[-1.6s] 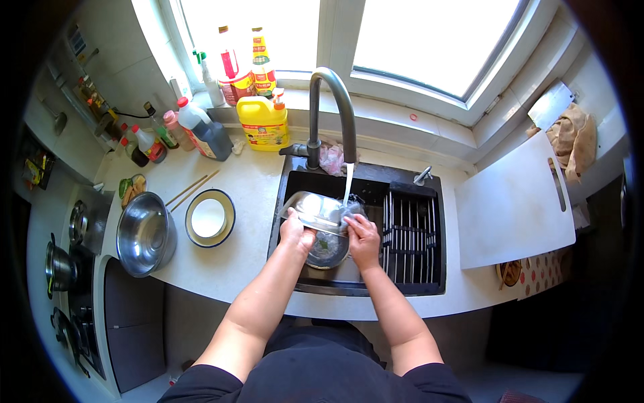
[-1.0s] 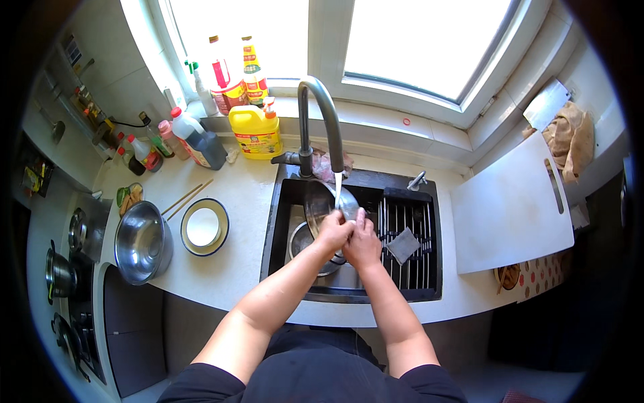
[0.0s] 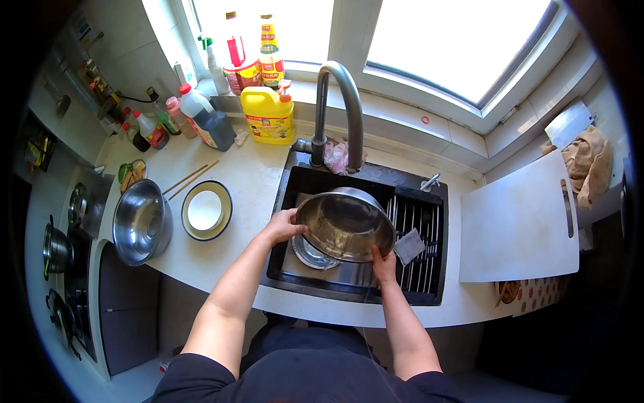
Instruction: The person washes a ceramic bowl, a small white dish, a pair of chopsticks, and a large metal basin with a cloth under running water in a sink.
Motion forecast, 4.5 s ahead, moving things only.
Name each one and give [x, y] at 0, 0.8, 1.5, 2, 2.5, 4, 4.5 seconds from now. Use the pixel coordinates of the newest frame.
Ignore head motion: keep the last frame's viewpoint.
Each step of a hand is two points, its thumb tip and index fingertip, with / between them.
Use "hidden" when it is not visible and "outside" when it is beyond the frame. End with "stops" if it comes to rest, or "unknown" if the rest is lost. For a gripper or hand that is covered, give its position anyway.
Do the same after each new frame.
large steel basin: [345, 226] [325, 238] [142, 200] [141, 219] stops
small steel bowl: [314, 252] [314, 252] [314, 252] [314, 252] [314, 252] [346, 210] [340, 218]
left hand: [305, 228]/[304, 215] [272, 227]/[274, 216] [122, 225]/[120, 227] [131, 244]/[124, 242] [148, 229]/[132, 225] [302, 162]/[296, 145] [296, 153]/[299, 150]
right hand: [372, 247]/[377, 237] [369, 243]/[376, 227] [179, 200]/[188, 185] [168, 209]/[173, 206] [227, 225]/[231, 218] [369, 232]/[369, 238] [363, 240]/[357, 246]

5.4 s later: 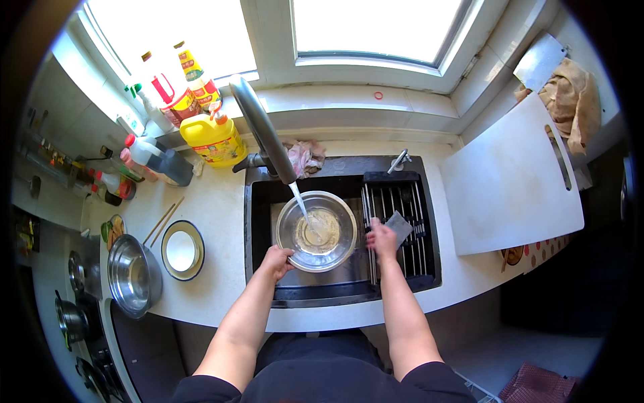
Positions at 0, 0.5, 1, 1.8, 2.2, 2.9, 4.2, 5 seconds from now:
small steel bowl: [316, 231] [315, 228] [305, 238] [308, 241] [303, 242] [301, 258] [302, 237] [307, 230]
gray dishcloth: [396, 229] [347, 224] [332, 238] [301, 273] [324, 264] [342, 257] [316, 210] [305, 203]
left hand: [293, 250]/[294, 244] [299, 256]/[290, 241] [283, 247]/[278, 243] [294, 258]/[288, 247] [284, 251]/[281, 239] [270, 232]/[286, 222] [278, 233]/[288, 246] [278, 218]/[298, 217]
right hand: [373, 220]/[369, 229] [350, 237]/[350, 228] [332, 258]/[322, 249] [309, 276]/[299, 268] [329, 268]/[321, 265] [344, 268]/[334, 264] [315, 207]/[320, 207] [294, 223]/[296, 206]

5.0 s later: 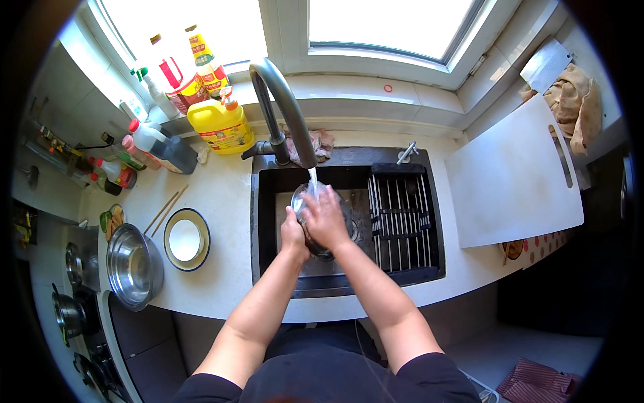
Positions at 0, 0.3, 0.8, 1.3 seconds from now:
small steel bowl: [316, 220] [307, 215] [318, 237] [322, 218]
gray dishcloth: [316, 191] [327, 208] [346, 204] [400, 229]
left hand: [287, 206]/[306, 206] [276, 209]/[294, 201] [277, 227]/[296, 226] [294, 201]/[306, 201]
right hand: [304, 212]/[305, 195] [311, 234]/[308, 216] [350, 201]/[342, 200] [351, 215]/[356, 210]

